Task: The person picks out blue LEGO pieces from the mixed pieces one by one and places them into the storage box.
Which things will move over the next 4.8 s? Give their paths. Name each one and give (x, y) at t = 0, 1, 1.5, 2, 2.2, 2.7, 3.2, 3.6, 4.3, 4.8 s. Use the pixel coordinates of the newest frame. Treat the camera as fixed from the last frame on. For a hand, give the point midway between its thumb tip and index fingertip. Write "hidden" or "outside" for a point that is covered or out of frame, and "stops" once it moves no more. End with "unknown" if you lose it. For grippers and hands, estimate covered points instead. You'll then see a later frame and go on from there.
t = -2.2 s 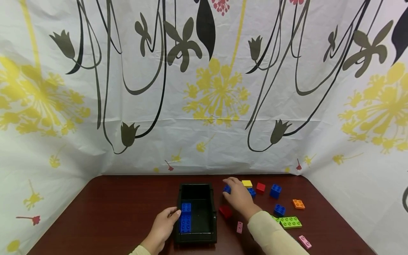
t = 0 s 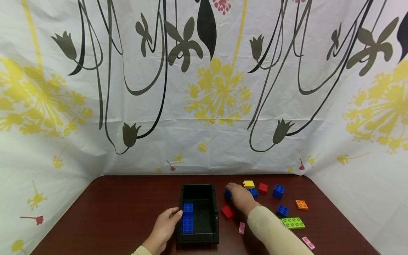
blue square LEGO brick: (228, 194) (229, 191) (229, 190) (221, 188) (217, 188) (208, 189) (200, 190) (197, 192) (192, 194) (189, 194)
right hand: (232, 193) (233, 191) (232, 190) (225, 188) (220, 188) (212, 189) (204, 191) (201, 193) (196, 194) (193, 195)

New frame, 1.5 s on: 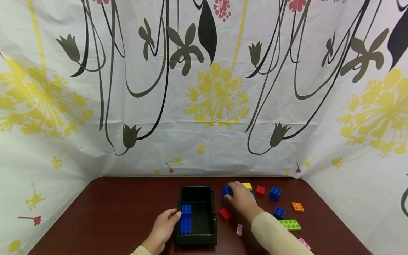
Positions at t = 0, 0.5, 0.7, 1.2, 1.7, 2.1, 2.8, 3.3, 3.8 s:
blue square LEGO brick: (227, 191) (220, 189) (215, 189) (207, 190) (200, 191) (196, 193) (191, 195) (188, 195) (185, 194)
right hand: (230, 192) (223, 190) (219, 189) (210, 190) (203, 192) (200, 194) (195, 196) (192, 196) (190, 197)

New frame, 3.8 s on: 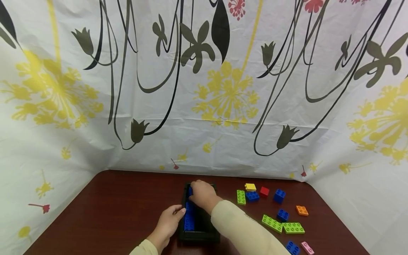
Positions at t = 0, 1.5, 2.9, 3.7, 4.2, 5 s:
right hand: (195, 194) (194, 200) (201, 185) (239, 201) (266, 203) (288, 237)

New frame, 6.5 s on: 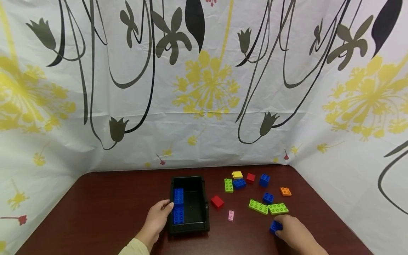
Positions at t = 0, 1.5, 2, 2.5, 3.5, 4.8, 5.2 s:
blue square LEGO brick: (276, 227) (223, 213) (202, 211) (191, 210) (187, 215) (186, 217) (185, 219)
right hand: (278, 229) (225, 215) (203, 214) (193, 211) (190, 217) (191, 221) (192, 221)

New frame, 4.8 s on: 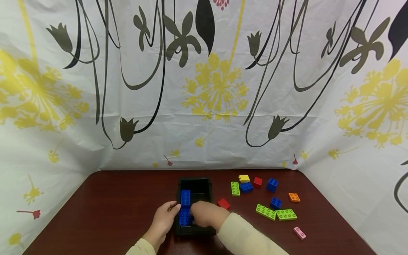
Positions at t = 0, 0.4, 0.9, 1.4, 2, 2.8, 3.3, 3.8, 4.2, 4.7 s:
right hand: (197, 223) (198, 222) (195, 223) (195, 221) (204, 205) (231, 188) (245, 185) stops

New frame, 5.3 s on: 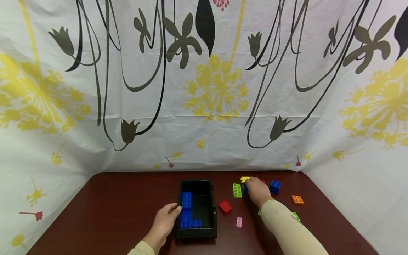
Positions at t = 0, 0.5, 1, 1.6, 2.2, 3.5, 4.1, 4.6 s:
blue square LEGO brick: (246, 187) (243, 180) (232, 179) (208, 187) (196, 199) (192, 209) hidden hidden
right hand: (251, 188) (246, 182) (235, 180) (211, 189) (198, 200) (200, 213) (199, 216) (200, 217)

